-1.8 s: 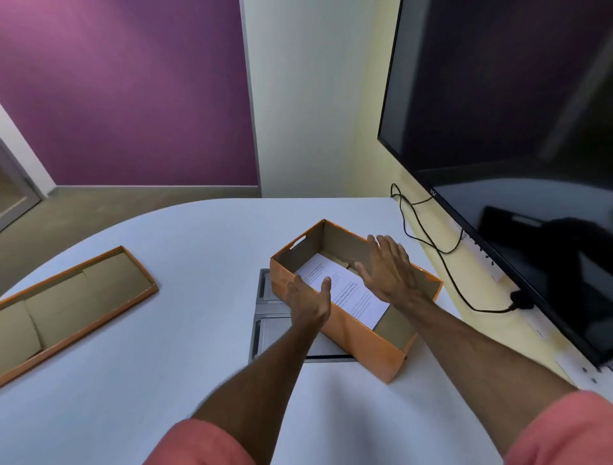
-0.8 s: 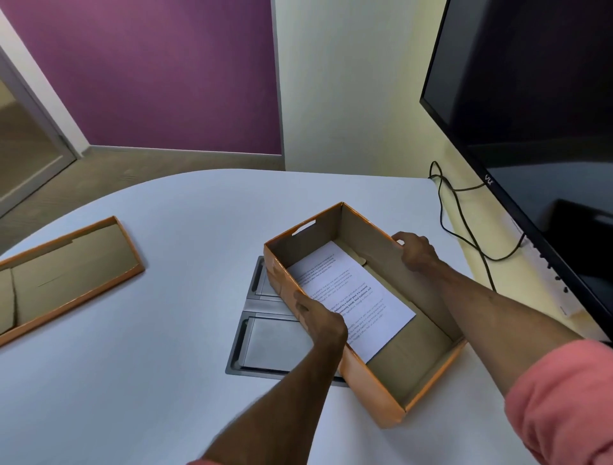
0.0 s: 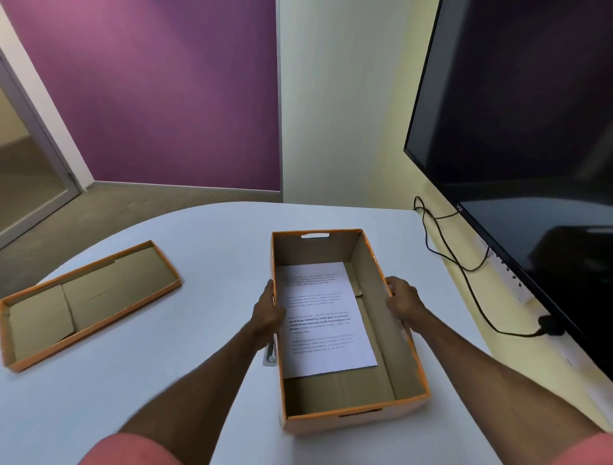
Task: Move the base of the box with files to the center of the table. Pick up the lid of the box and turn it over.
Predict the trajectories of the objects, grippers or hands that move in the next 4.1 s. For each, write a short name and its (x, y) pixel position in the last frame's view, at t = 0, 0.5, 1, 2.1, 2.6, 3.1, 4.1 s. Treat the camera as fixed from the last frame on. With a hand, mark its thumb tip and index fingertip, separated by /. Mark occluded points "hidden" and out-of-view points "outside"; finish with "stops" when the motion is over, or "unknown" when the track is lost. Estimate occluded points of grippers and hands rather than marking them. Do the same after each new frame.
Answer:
orange box base with papers: (340, 326) (305, 397) (297, 452) (297, 448) (325, 392) stops
left hand: (294, 302)/(283, 281) (234, 370)/(230, 342) (204, 437)/(204, 399) (212, 447)/(215, 419) (189, 429)/(176, 388) (78, 389)/(76, 349) (37, 306)/(41, 288)
right hand: (394, 304)/(381, 286) (362, 390)/(355, 363) outside/(352, 431) outside/(356, 437) (298, 418)/(323, 390) (159, 368)/(193, 327) (68, 311)/(100, 293)

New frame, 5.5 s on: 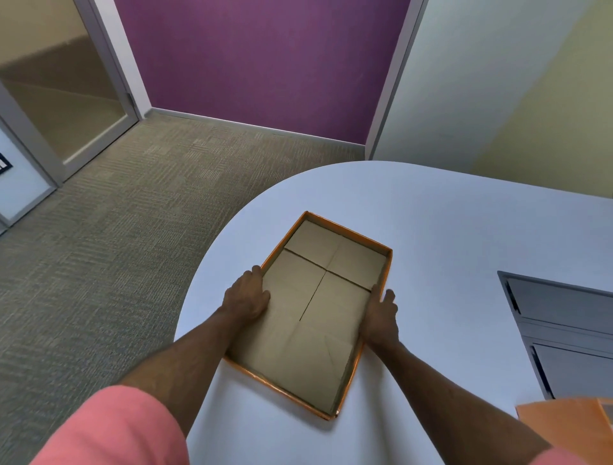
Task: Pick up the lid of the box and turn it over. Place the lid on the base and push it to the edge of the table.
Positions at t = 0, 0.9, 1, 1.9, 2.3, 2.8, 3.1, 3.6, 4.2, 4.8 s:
orange box lid: (312, 309) (424, 302) (453, 306) outside outside outside outside outside outside outside
left hand: (268, 289)/(258, 275) (357, 274)/(342, 266) (378, 275)/(364, 267) outside outside outside outside outside outside outside
right hand: (365, 307)/(378, 284) (520, 307)/(510, 290) (547, 310)/(538, 293) outside outside outside outside outside outside outside

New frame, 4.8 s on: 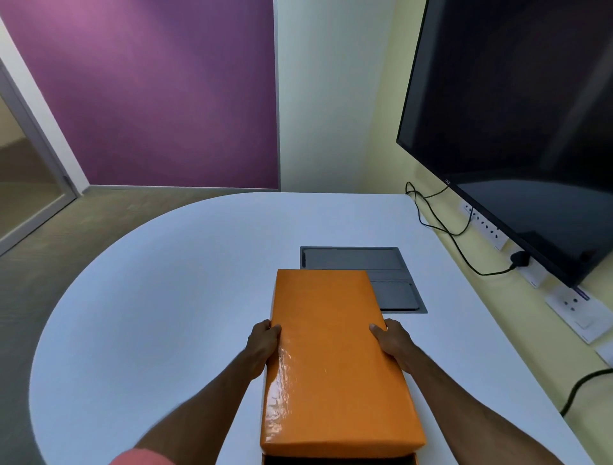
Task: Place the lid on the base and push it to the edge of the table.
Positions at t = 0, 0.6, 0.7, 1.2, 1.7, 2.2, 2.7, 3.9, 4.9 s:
orange box base with papers: (339, 460) (339, 460) (339, 460) (339, 460) (339, 460) (339, 460) hidden outside outside
orange box lid: (333, 355) (333, 365) (333, 368) (334, 371) (332, 374) (333, 377) (332, 375) (332, 378) (429, 367)
left hand: (277, 326)/(282, 330) (284, 342)/(267, 334) (286, 350)/(267, 344) (289, 375)/(266, 379) (289, 379)/(268, 383) (299, 350)/(267, 341) (310, 329)/(285, 313) (302, 357)/(271, 333) (407, 343)/(364, 317)
right hand: (371, 323)/(377, 325) (374, 341)/(389, 344) (375, 348)/(391, 355) (379, 373)/(397, 380) (378, 378)/(395, 385) (364, 348)/(388, 333) (336, 332)/(359, 306) (348, 361)/(389, 341) (458, 356)/(490, 333)

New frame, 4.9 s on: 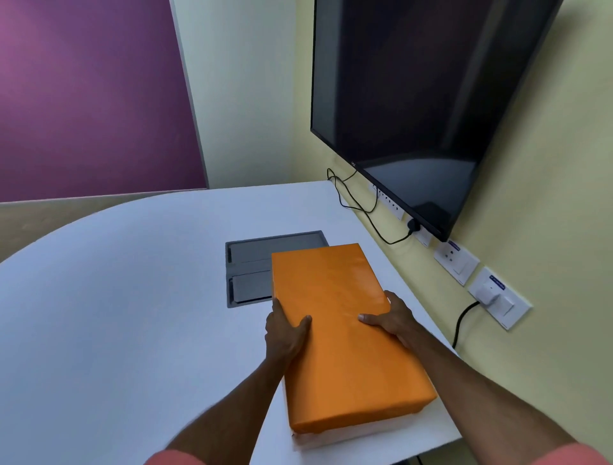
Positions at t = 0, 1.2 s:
orange box base with papers: (356, 429) (473, 428)
orange box lid: (338, 331) (427, 333)
left hand: (315, 313)/(278, 298) (405, 321)/(367, 307)
right hand: (360, 315)/(388, 291) (446, 321)/(458, 297)

